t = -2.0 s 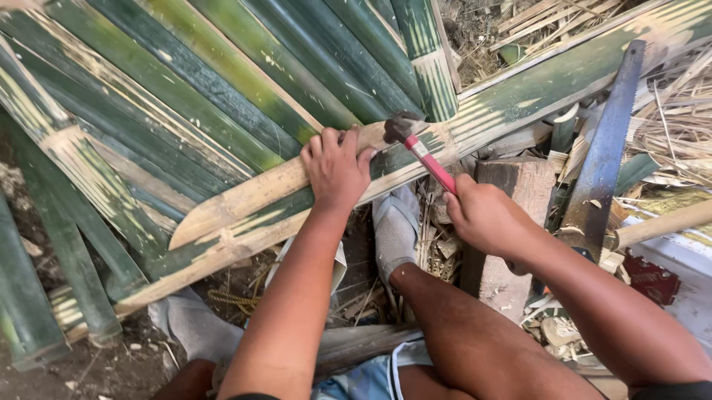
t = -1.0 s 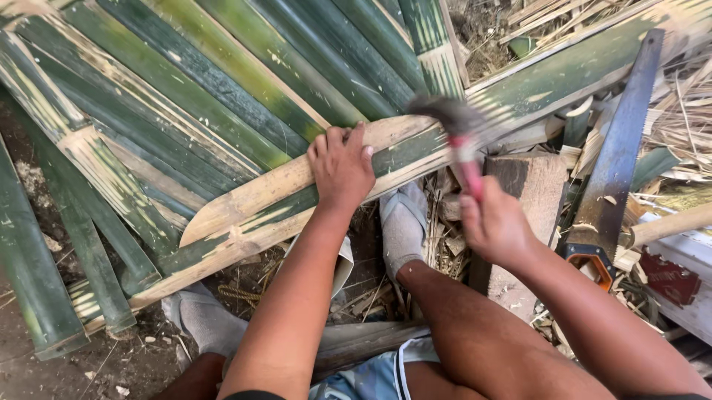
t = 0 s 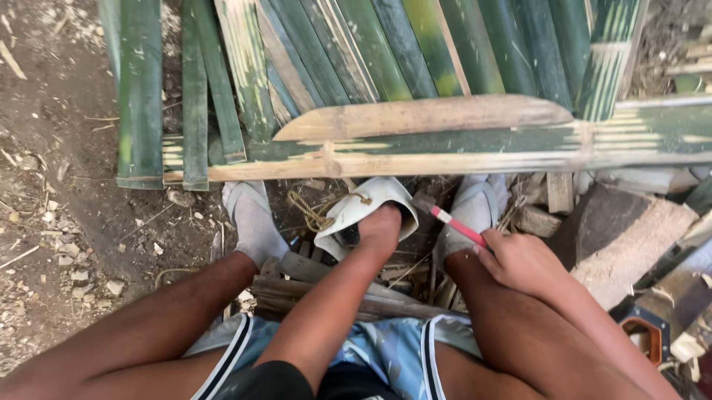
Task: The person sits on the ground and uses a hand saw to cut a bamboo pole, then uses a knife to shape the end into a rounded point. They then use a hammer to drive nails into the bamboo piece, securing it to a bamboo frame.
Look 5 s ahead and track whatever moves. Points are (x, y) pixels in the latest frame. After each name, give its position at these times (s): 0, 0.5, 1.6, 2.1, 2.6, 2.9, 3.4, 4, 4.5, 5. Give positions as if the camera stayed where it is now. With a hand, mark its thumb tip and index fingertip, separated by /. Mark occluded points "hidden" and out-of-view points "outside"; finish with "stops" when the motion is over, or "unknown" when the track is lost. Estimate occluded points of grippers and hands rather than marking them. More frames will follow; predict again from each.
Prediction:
claw hammer with red handle: (456, 226) (462, 207) (416, 148) (424, 131) (393, 131) (401, 125) (413, 127) (411, 128) (415, 118) (466, 94)
left hand: (390, 215)/(391, 212) (390, 214)/(394, 210) (326, 105)/(324, 95) (343, 116)/(343, 109) (346, 120)/(344, 111) (347, 119)/(345, 115) (346, 119)/(345, 113) (329, 82)/(327, 81) (334, 71)/(328, 76) (330, 75)/(325, 80)
right hand: (478, 245)/(492, 241) (479, 233)/(495, 233) (432, 174)/(445, 161) (433, 161)/(448, 156) (407, 156)/(421, 158) (407, 152)/(419, 159) (413, 144)/(422, 161) (416, 160)/(422, 176) (419, 146)/(425, 162) (419, 131)/(419, 144)

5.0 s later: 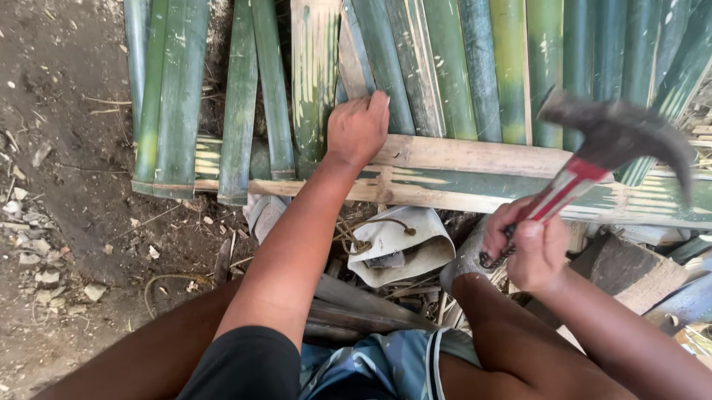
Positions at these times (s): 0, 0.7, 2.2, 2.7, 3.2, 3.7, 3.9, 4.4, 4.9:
claw hammer with red handle: (562, 191) (543, 172) (527, 182) (434, 200) (478, 242) (473, 259) (483, 258) (575, 231) (599, 218)
left hand: (384, 107)/(377, 111) (384, 108)/(378, 112) (384, 112)/(377, 115) (383, 107)/(374, 110) (401, 267)/(406, 250) (382, 245)/(387, 233) (383, 277)/(397, 262) (541, 180)/(551, 172) (552, 165)/(555, 158)
right hand: (504, 214)/(492, 219) (503, 208)/(484, 224) (486, 212)/(476, 221) (451, 224)/(464, 231) (485, 266)/(493, 274) (482, 283)/(488, 287) (488, 283)/(495, 287) (574, 255)/(579, 258) (597, 245)/(591, 247)

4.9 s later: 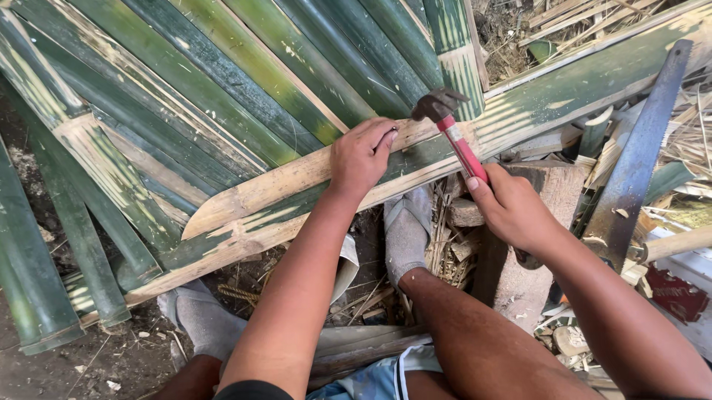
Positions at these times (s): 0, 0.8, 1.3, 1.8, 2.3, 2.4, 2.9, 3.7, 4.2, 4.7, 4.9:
claw hammer with red handle: (464, 153) (449, 154) (468, 140) (546, 124) (475, 150) (477, 149) (453, 159) (460, 160) (453, 169) (490, 151) (460, 169)
left hand: (394, 132)/(394, 124) (394, 132)/(396, 123) (394, 130)/(392, 120) (379, 135)/(382, 120) (396, 134)/(391, 128) (397, 134)/(389, 131) (396, 134)/(388, 130) (382, 133)/(381, 120) (379, 132)/(379, 121) stops
right hand: (472, 180)/(478, 181) (467, 187)/(476, 192) (472, 177)/(466, 189) (523, 175)/(509, 184) (479, 188)/(480, 197) (474, 186)/(479, 192) (463, 186)/(473, 197) (470, 193)/(483, 200) (468, 195)/(479, 199) (478, 185)/(483, 187) (469, 196)/(483, 197)

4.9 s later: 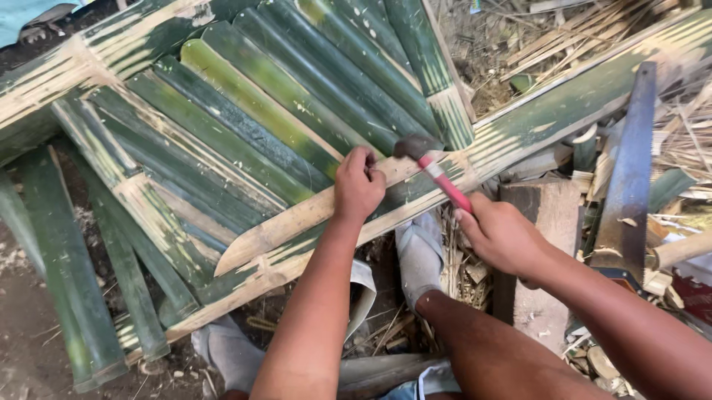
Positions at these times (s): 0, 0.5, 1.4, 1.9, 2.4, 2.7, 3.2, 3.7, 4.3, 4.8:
claw hammer with red handle: (447, 186) (447, 206) (386, 274) (356, 211) (358, 217) (355, 205) (353, 220) (347, 201) (363, 204) (343, 197)
left hand: (373, 163)/(372, 154) (368, 166)/(367, 154) (323, 308)/(323, 298) (325, 326)/(324, 308) (287, 215)/(285, 206) (295, 188)/(292, 182) (297, 192)/(287, 177) (299, 201)/(276, 174) (299, 196)/(273, 168) (297, 199)/(269, 168)
right hand: (458, 209)/(472, 209) (457, 220)/(469, 215) (405, 288)/(413, 277) (371, 231)/(387, 225) (367, 234)/(383, 228) (372, 230)/(387, 226) (354, 234)/(357, 222) (367, 229)/(380, 221) (359, 220)/(369, 214) (359, 219)/(374, 214)

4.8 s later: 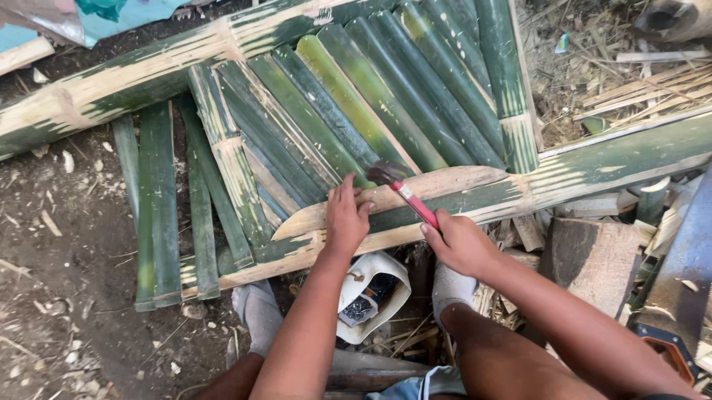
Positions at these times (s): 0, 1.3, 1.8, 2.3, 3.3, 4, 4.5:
claw hammer with red handle: (418, 206) (451, 243) stops
long tan bamboo pole: hidden outside outside (502, 77) (371, 100) (377, 98) (471, 64)
left hand: (371, 203)/(354, 171) (564, 336)/(573, 317) (504, 241)/(504, 212) (334, 133)/(321, 93) (285, 155)/(263, 137) (283, 152)/(260, 130) (305, 136)/(277, 109)
right hand: (428, 229)/(442, 229) (630, 308)/(622, 302) (567, 269)/(580, 251) (520, 105)/(513, 58) (450, 91)/(435, 56) (430, 104)/(429, 81) (480, 78)/(490, 47)

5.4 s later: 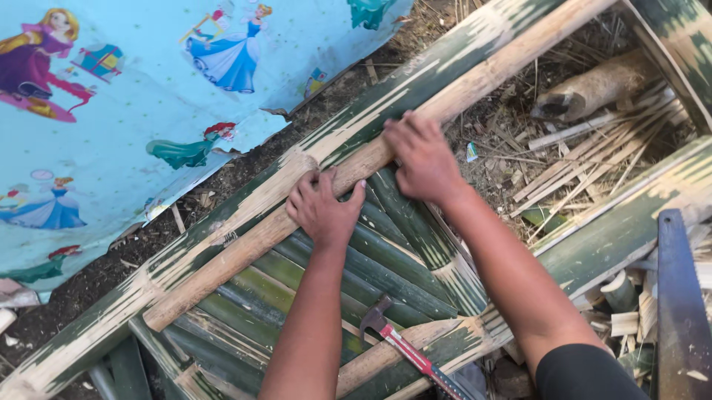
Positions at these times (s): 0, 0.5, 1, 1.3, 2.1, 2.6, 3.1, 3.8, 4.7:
long tan bamboo pole: (384, 150) (390, 161) (515, 261) (592, 302) (635, 316) (613, 316) (602, 321) (605, 321) (582, 318)
hand saw with orange and black handle: (681, 311) (681, 311) (681, 311) (681, 314) outside (675, 396) (631, 392) (612, 385) outside
left hand: (360, 185)/(333, 171) (359, 194)/(327, 172) (472, 294)/(432, 274) (539, 340)/(489, 313) (575, 337)/(530, 311) (585, 342)/(533, 317) (579, 342)/(530, 323) (575, 322)/(535, 311) (556, 323)/(517, 310)
right hand: (408, 165)/(389, 133) (419, 131)/(426, 119) (596, 269)/(611, 243) (649, 391)/(661, 384) outside outside outside outside outside

